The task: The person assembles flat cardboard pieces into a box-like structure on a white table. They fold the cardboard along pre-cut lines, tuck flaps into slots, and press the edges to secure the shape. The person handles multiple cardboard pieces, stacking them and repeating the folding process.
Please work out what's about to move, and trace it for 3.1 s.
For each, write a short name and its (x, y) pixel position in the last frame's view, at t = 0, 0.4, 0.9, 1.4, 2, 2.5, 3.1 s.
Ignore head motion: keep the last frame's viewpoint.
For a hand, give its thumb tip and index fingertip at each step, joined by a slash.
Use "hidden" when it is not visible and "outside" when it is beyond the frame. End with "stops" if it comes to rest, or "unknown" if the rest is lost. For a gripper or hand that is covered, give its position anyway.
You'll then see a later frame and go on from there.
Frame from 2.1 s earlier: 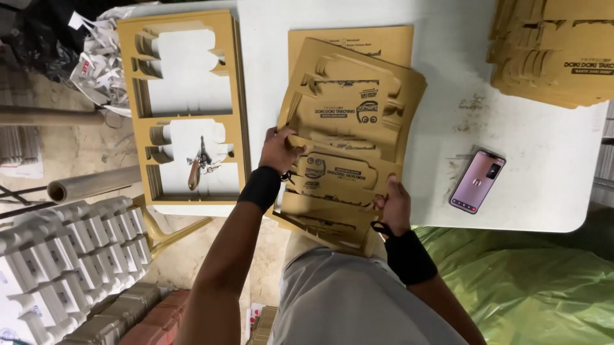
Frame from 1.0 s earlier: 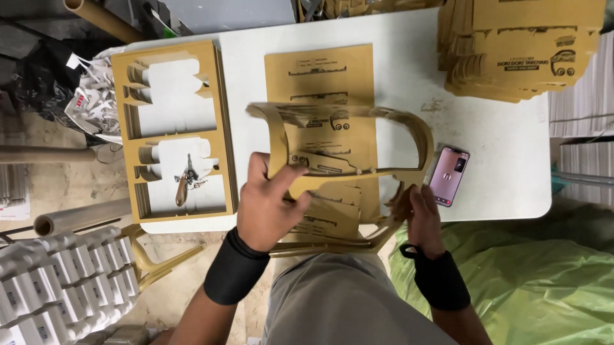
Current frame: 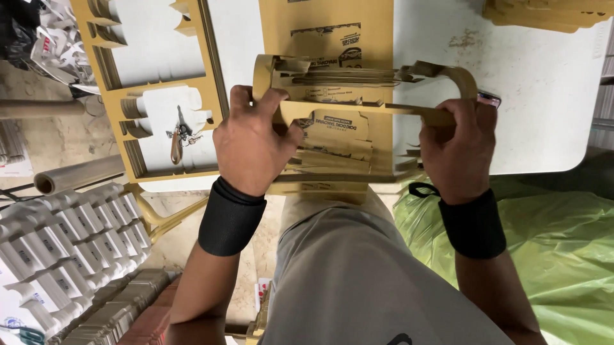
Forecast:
brown cardboard offcut frames: (360, 110) (359, 110) (341, 115) (169, 113) (48, 110) (19, 62) (170, 88)
left hand: (287, 126)/(281, 98) (295, 122)/(275, 100) (278, 128)/(254, 108) (93, 138)/(70, 111) outside outside (137, 106)/(132, 93)
right hand: (428, 122)/(443, 104) (432, 124)/(444, 110) (425, 122)/(439, 94) (285, 120)/(275, 86) (136, 119)/(125, 83) (117, 72)/(102, 37) (211, 99)/(216, 80)

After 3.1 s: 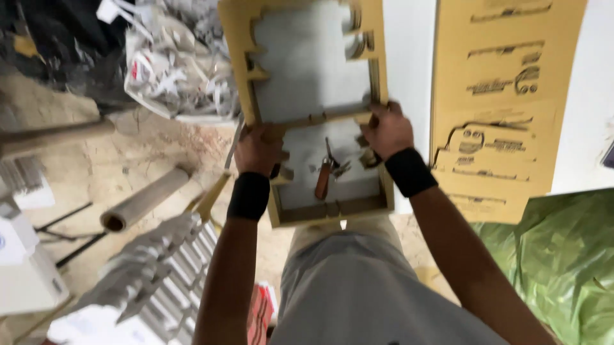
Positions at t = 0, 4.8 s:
brown cardboard offcut frames: (317, 119) (331, 118)
bunch of die-cut brown box blanks: (485, 163) (479, 175)
left hand: (278, 141)/(269, 126) (462, 200)/(428, 195)
right hand: (366, 128)/(370, 107) outside

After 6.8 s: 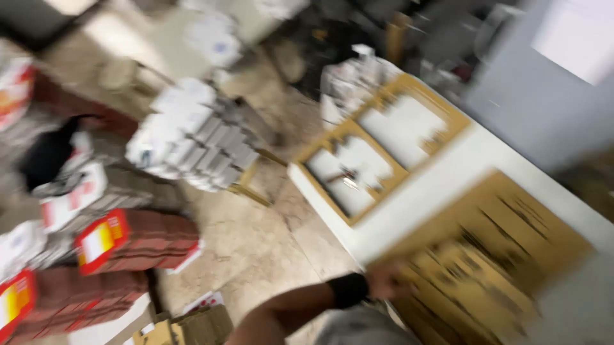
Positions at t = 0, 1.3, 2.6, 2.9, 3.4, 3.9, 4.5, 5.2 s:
bunch of die-cut brown box blanks: (465, 292) outside outside outside stops
batch of printed brown cardboard sheets with silver backs: (489, 249) (489, 249) (489, 249) (470, 257) (470, 258) (465, 255) (467, 257) (470, 249)
left hand: (415, 290)/(420, 282) outside (342, 325)/(338, 316) (363, 273)/(362, 260) (365, 267)/(367, 255) (380, 262)/(373, 255) (390, 255)/(385, 236) (388, 275)/(391, 246)

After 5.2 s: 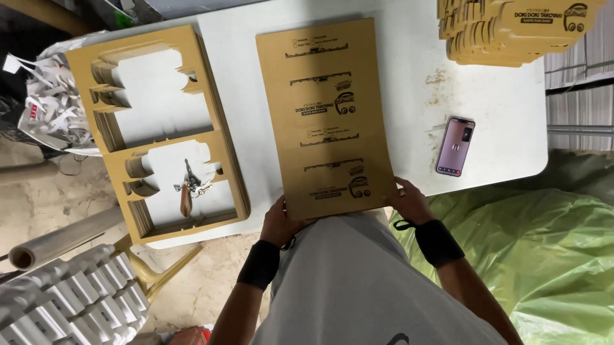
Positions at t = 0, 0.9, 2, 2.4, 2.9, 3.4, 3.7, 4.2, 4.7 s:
batch of printed brown cardboard sheets with silver backs: (326, 120) (326, 123) (326, 118) (325, 119) (325, 120) (327, 118) (328, 122) (332, 149) (332, 160)
left hand: (312, 218)/(289, 192) (297, 223)/(285, 202) (300, 205)/(287, 200) (288, 203)/(285, 201) (288, 202)/(284, 201) (309, 184)/(304, 182) (304, 192)/(298, 187) (313, 212)/(304, 208) (314, 219)/(305, 220)
right hand: (385, 200)/(395, 179) (381, 210)/(391, 184) (372, 203)/(389, 181) (380, 192)/(390, 181) (389, 184)/(390, 181) (380, 178)/(382, 175) (384, 189)/(388, 178) (384, 199)/(387, 195) (390, 204)/(386, 186)

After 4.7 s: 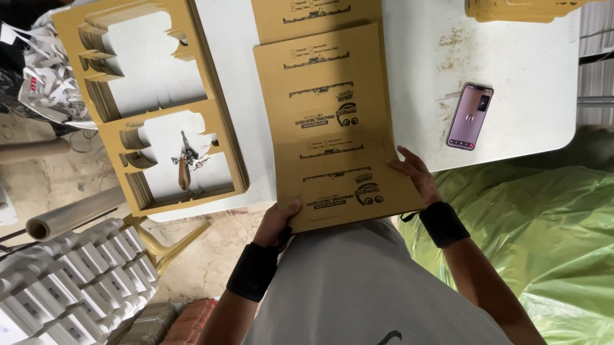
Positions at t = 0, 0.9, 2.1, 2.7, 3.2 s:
batch of printed brown cardboard sheets with silver backs: (331, 132) (321, 88) (325, 79) (325, 88) (320, 83)
left hand: (309, 194)/(303, 196) (283, 104)/(268, 112) (282, 89)/(263, 98) (287, 98)/(262, 99) (286, 93)/(259, 93)
right hand: (394, 180)/(390, 162) (371, 60)/(383, 68) (366, 62)/(381, 55) (369, 75)/(384, 71) (369, 77)/(384, 71)

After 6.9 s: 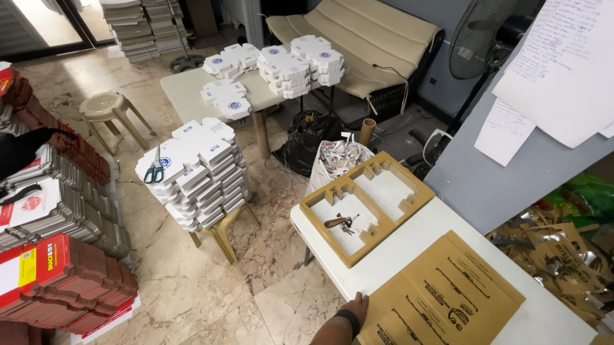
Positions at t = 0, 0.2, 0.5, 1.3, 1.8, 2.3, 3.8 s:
left hand: (359, 320)/(365, 298) (353, 328)/(366, 296) (350, 336)/(364, 297) (354, 332)/(362, 301) (352, 329)/(362, 302) (376, 323)/(365, 318) (362, 317)/(347, 314)

